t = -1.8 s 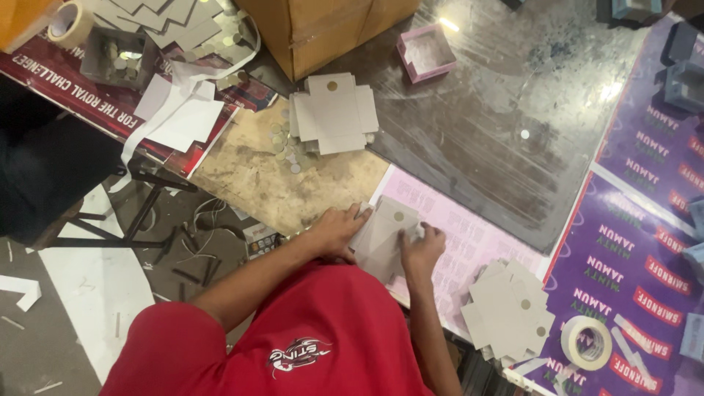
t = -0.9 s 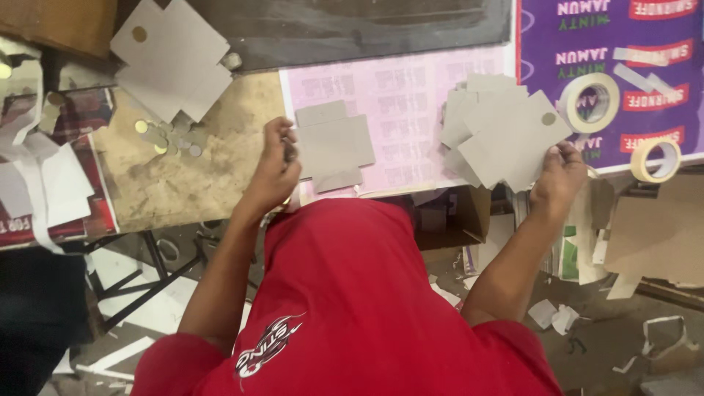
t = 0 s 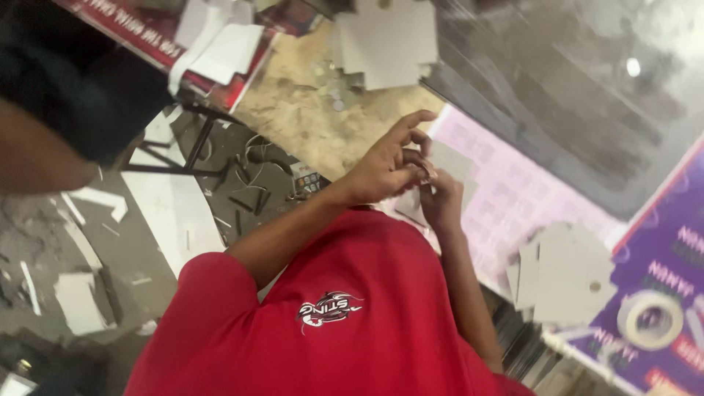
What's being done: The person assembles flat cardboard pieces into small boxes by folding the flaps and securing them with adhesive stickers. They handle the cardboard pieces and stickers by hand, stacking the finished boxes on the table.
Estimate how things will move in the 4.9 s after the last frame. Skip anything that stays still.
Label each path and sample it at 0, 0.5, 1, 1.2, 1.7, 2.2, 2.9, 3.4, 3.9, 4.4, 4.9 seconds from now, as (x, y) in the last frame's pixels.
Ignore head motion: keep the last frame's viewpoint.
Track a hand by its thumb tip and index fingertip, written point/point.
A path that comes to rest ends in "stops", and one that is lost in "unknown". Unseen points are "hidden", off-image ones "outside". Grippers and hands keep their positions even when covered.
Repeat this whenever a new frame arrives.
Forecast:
left hand: (424, 174)/(435, 114) (418, 180)/(440, 127) (435, 185)/(476, 155) (444, 177)/(476, 144) (434, 194)/(438, 183) (456, 194)/(461, 185) (468, 202)/(466, 195) (432, 193)/(433, 185) (438, 197)/(439, 191) (446, 196)/(447, 191) (440, 187)/(449, 156)
right hand: (420, 181)/(416, 176) (428, 198)/(453, 162) (453, 179)/(457, 165) (453, 176)/(463, 164) (451, 186)/(465, 178) (474, 181)/(477, 172) (490, 186)/(488, 178) (460, 177)/(458, 169) (465, 182)/(465, 175) (474, 183)/(475, 175) (468, 179)/(469, 171)

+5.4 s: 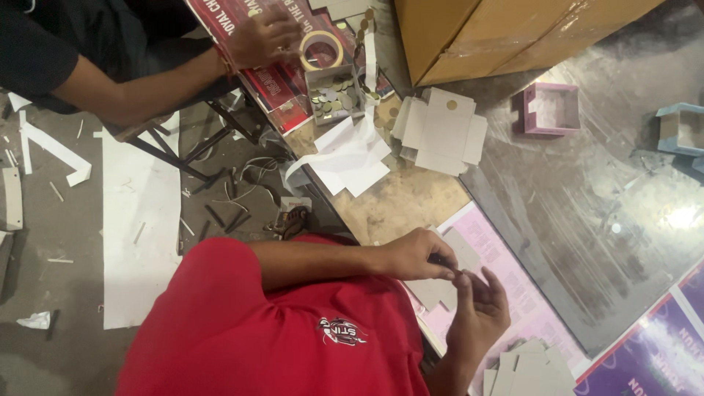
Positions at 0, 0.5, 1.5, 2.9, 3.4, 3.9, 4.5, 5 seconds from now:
left hand: (452, 279)/(452, 271) (407, 267)/(406, 266) (441, 261)/(438, 265) (438, 276)/(436, 273) (437, 270)/(437, 269) (437, 270)/(434, 270) (431, 267)/(428, 268) (439, 269)/(438, 268)
right hand: (469, 277)/(486, 270) (470, 298)/(475, 296) (451, 273)/(469, 266) (448, 277)/(459, 283) (482, 275)/(521, 285) (447, 273)/(472, 274) (443, 276)/(454, 274) (443, 277)/(469, 278)

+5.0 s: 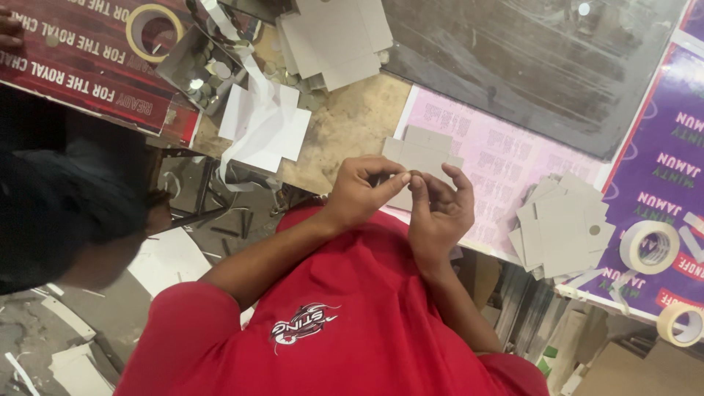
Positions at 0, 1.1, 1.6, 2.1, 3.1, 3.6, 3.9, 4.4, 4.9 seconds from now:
grey cross-shaped cardboard blank: (421, 165) (411, 172) (412, 172) (411, 175) (580, 233) (563, 240) stops
small round adhesive disc: (411, 176) (426, 145) (428, 144) (425, 145) (624, 233) (597, 259) stops
left hand: (406, 177)/(407, 176) (377, 183)/(367, 182) (373, 186)/(367, 184) (380, 176)/(368, 171) (381, 172)/(393, 145) (406, 186)/(411, 127) (408, 182)/(422, 139) (409, 189)/(412, 169) (420, 183)/(416, 173)
right hand: (417, 181)/(444, 165) (428, 142)/(451, 131) (431, 139)/(442, 134) (439, 167)/(457, 157) (607, 260)/(615, 260) (417, 192)/(426, 168) (409, 180)/(419, 168) (432, 179)/(449, 162) (432, 172)/(449, 162)

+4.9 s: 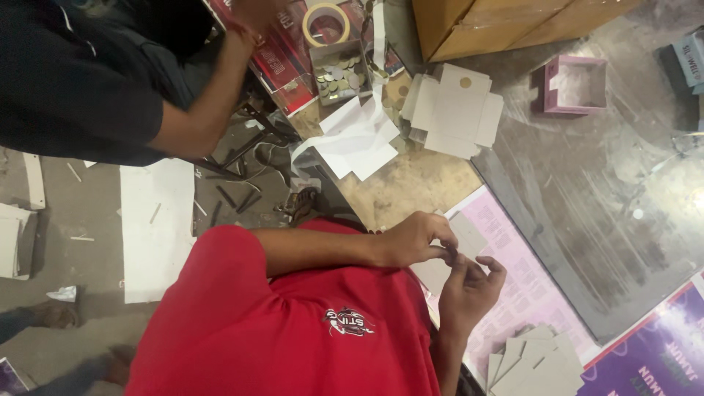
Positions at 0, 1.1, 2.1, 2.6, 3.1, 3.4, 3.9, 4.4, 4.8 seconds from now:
small round adhesive disc: (452, 253) (459, 248) (452, 253) (453, 252) (449, 258) (448, 257) (466, 262) (457, 266) (449, 264)
left hand: (450, 260)/(452, 250) (447, 250)/(468, 217) (444, 261)/(458, 237) (448, 255)/(457, 231) (439, 256)/(456, 239) (442, 255)/(455, 244) (450, 260)/(454, 241) (449, 270)/(447, 261) (442, 260)/(444, 264)
right hand: (461, 258)/(479, 259) (462, 252)/(464, 245) (459, 258)/(449, 254) (457, 257)/(461, 249) (450, 259)/(452, 257) (451, 259)/(453, 256) (469, 267)/(467, 265) (461, 273)/(456, 269) (453, 270)/(447, 266)

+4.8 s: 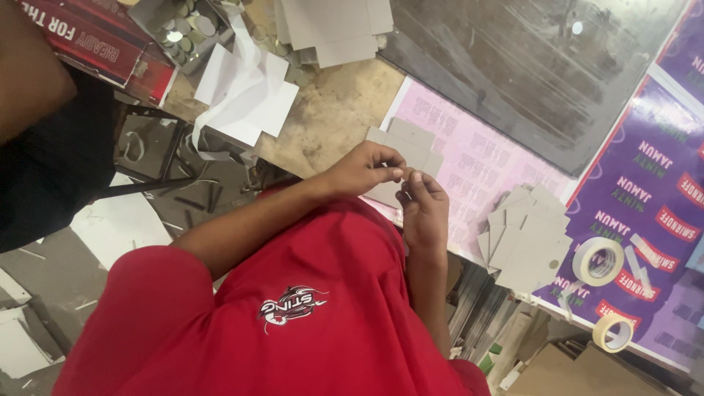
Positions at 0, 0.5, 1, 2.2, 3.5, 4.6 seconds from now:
small round adhesive disc: (408, 174) (411, 173) (413, 136) (411, 129) stops
left hand: (402, 172)/(405, 174) (399, 165)/(389, 160) (386, 141)/(377, 148) (386, 151)/(393, 120) (394, 158)/(395, 151) (396, 177)/(402, 172)
right hand: (417, 175)/(411, 174) (419, 173)/(413, 174) (412, 127)/(418, 129) (402, 152)/(409, 135) (431, 156)/(458, 139) (414, 168)/(410, 165)

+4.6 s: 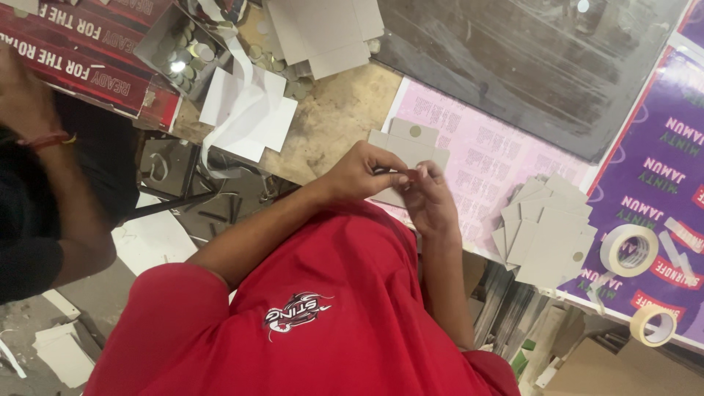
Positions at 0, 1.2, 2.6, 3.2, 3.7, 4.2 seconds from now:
grey cross-shaped cardboard blank: (406, 161) (406, 161) (406, 161) (407, 166) (410, 167) (514, 211)
small round adhesive disc: (415, 131) (415, 131) (415, 131) (415, 133) (417, 132) (544, 187)
strip of round adhesive discs: hidden hidden (310, 130) (307, 147) (306, 147) (300, 150)
left hand: (403, 181)/(409, 176) (390, 197)/(393, 191) (395, 148)/(382, 139) (371, 179)/(377, 134) (372, 180)/(377, 129) (363, 177)/(370, 134)
right hand: (422, 170)/(418, 167) (402, 185)/(397, 187) (429, 174)/(431, 162) (426, 167)/(452, 160) (454, 158)/(456, 163) (562, 237)/(573, 238)

